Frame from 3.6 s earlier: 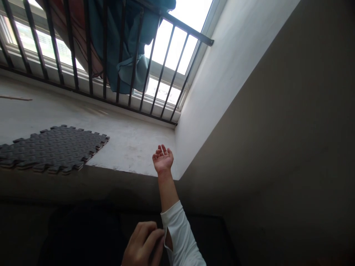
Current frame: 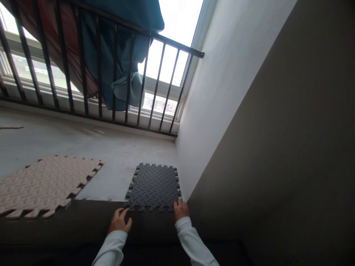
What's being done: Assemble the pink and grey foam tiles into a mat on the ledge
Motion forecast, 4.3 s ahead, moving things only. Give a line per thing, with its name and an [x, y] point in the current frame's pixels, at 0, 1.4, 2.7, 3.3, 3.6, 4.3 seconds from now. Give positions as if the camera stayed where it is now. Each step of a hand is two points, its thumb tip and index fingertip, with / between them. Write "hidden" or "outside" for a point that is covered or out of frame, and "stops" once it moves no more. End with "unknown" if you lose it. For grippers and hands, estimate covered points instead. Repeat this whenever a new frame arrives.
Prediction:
pink foam tile: [44, 184] [44, 184] [113, 177] [117, 173] [115, 174] [110, 171]
left hand: [127, 216]/[129, 209] [83, 211]/[84, 206] [142, 206]/[141, 202] [138, 208]/[150, 197] [139, 207]/[148, 197] [136, 198]/[142, 191]
right hand: [178, 207]/[175, 206] [170, 194]/[173, 187] unknown

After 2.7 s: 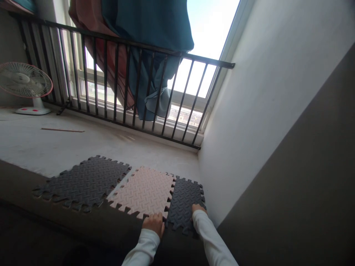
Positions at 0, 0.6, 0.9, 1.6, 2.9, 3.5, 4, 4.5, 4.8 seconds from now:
pink foam tile: [143, 191] [144, 189] [142, 190] [136, 187] [133, 186] stops
left hand: [161, 223]/[160, 218] [157, 224]/[170, 215] [158, 223]/[167, 213] [156, 211]/[162, 205] [148, 213]/[155, 205] [147, 215]/[155, 206] [150, 214]/[154, 208] [152, 197]/[155, 198] [154, 197]/[156, 199]

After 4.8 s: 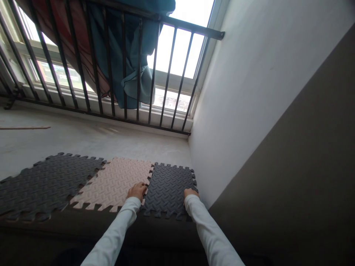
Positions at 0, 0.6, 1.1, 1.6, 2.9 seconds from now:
grey foam tile: [169, 189] [167, 187] [166, 186] [167, 179] [169, 176]
left hand: [144, 189]/[147, 191] [144, 191]/[148, 185] [151, 183]/[150, 175] [154, 179]/[152, 175] [159, 171]/[157, 166]

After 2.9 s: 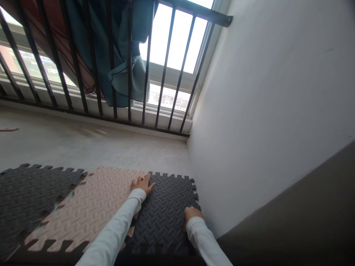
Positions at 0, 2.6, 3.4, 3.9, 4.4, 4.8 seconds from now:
grey foam tile: [27, 203] outside [150, 182] [150, 180] [153, 176] [167, 163]
left hand: [153, 183]/[151, 175] [6, 250]/[1, 243] [149, 226]/[149, 203] [120, 232]/[111, 213] [121, 229]/[114, 222] [120, 230]/[111, 218]
right hand: [188, 221]/[186, 215] [180, 213]/[183, 210] [184, 220]/[184, 211] [168, 205]/[168, 200] [170, 190]/[173, 184] [179, 178]/[183, 173]

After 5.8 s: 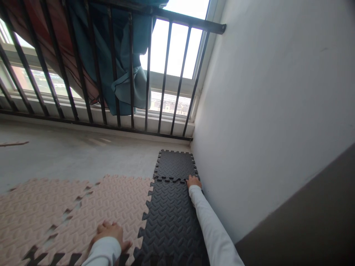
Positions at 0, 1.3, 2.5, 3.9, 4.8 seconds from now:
right hand: [187, 180]/[189, 177] [181, 184]/[189, 179] [161, 184]/[164, 180] [153, 187]/[160, 178] [147, 190]/[153, 181]

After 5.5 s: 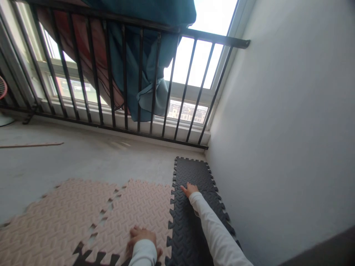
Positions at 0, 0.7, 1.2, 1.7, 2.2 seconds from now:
pink foam tile: [55, 219] [49, 228] [114, 190] [150, 169] [153, 169]
left hand: [159, 254]/[150, 234] outside unknown

